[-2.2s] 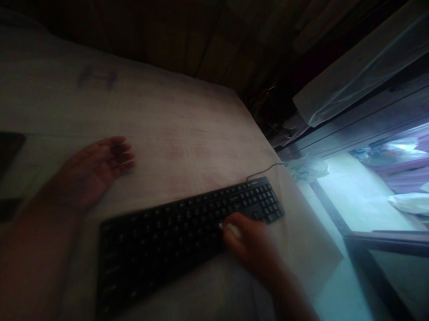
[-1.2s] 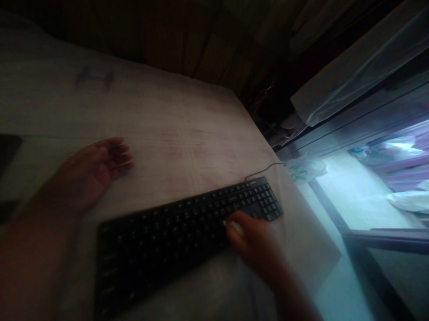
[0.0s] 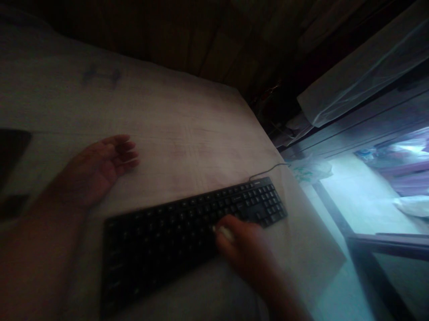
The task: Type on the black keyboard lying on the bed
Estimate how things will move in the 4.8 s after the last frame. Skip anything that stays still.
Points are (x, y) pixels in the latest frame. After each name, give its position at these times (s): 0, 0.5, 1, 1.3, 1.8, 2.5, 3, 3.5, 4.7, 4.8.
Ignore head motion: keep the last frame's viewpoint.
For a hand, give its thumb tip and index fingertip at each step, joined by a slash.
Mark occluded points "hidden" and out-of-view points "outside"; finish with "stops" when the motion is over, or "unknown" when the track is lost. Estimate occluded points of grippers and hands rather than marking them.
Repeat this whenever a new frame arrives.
small white cleaning tool: (227, 234) (217, 230) (218, 236) (214, 224) (213, 226) (209, 233) (210, 240) (206, 230) (202, 233) (201, 233)
right hand: (221, 232)/(219, 236) (211, 228)/(207, 232) (214, 235)/(212, 241) (209, 221)/(206, 225) (207, 224)/(205, 227) (203, 231)/(200, 234) (205, 238)/(205, 245) (205, 230)/(200, 236) (200, 232)/(193, 233) (199, 233)/(192, 236)

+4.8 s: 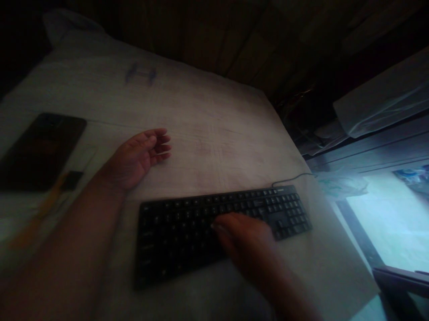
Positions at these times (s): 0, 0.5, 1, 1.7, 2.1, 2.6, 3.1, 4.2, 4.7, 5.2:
small white cleaning tool: (223, 230) (218, 230) (232, 221) (229, 229) (218, 226) (235, 229) (224, 237) (215, 245) (211, 252) (209, 258)
right hand: (221, 229)/(214, 231) (204, 232)/(199, 240) (225, 219)/(220, 220) (222, 225)/(217, 228) (211, 221)/(209, 226) (224, 225)/(221, 223) (218, 233)/(214, 236) (210, 243)/(208, 249) (206, 249)/(204, 257) (208, 257)/(207, 266)

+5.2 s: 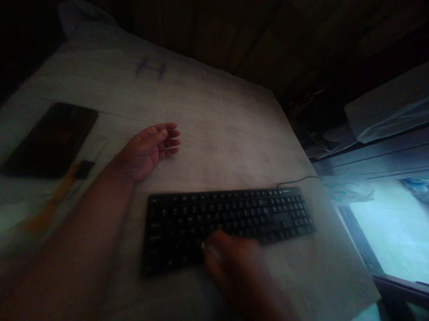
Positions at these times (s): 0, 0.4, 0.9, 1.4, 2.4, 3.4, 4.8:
small white cleaning tool: (214, 252) (211, 237) (210, 241) (205, 251) (207, 229) (212, 230) (205, 223)
right hand: (213, 251)/(212, 259) (205, 235)/(201, 237) (205, 239)/(203, 245) (203, 250)/(199, 256) (201, 227)/(199, 230) (210, 229)/(204, 232) (174, 231)/(173, 240)

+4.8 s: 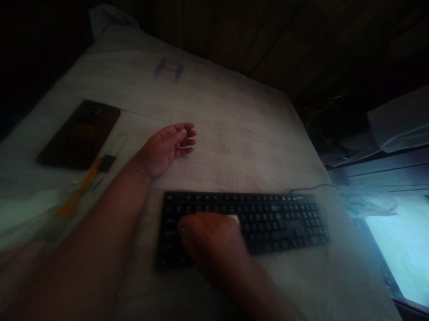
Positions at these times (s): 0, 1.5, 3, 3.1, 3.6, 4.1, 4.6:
small white cleaning tool: (218, 223) (232, 228) (218, 246) (212, 247) (213, 254) (211, 255) (229, 255)
right hand: (187, 227)/(187, 237) (224, 224)/(219, 225) (213, 243)/(207, 244) (209, 244)/(201, 245) (209, 255)/(202, 262) (203, 258)/(199, 267) (223, 253)/(215, 256)

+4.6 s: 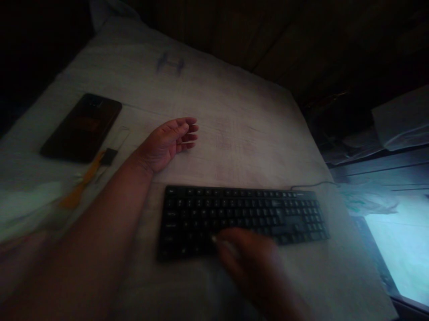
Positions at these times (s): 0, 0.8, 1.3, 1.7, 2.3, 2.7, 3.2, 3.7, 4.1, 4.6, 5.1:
small white cleaning tool: (229, 248) (217, 260) (201, 238) (203, 243) (198, 226) (201, 231) (197, 222) (199, 216) (196, 212) (201, 215) (209, 225)
right hand: (223, 246)/(215, 249) (217, 259)/(210, 266) (195, 238)/(190, 243) (196, 246)/(190, 251) (189, 225)/(186, 231) (190, 234)/(187, 243) (191, 221)/(187, 231) (178, 221)/(175, 230) (176, 217)/(174, 226) (170, 228)/(170, 236) (170, 252)/(169, 264)

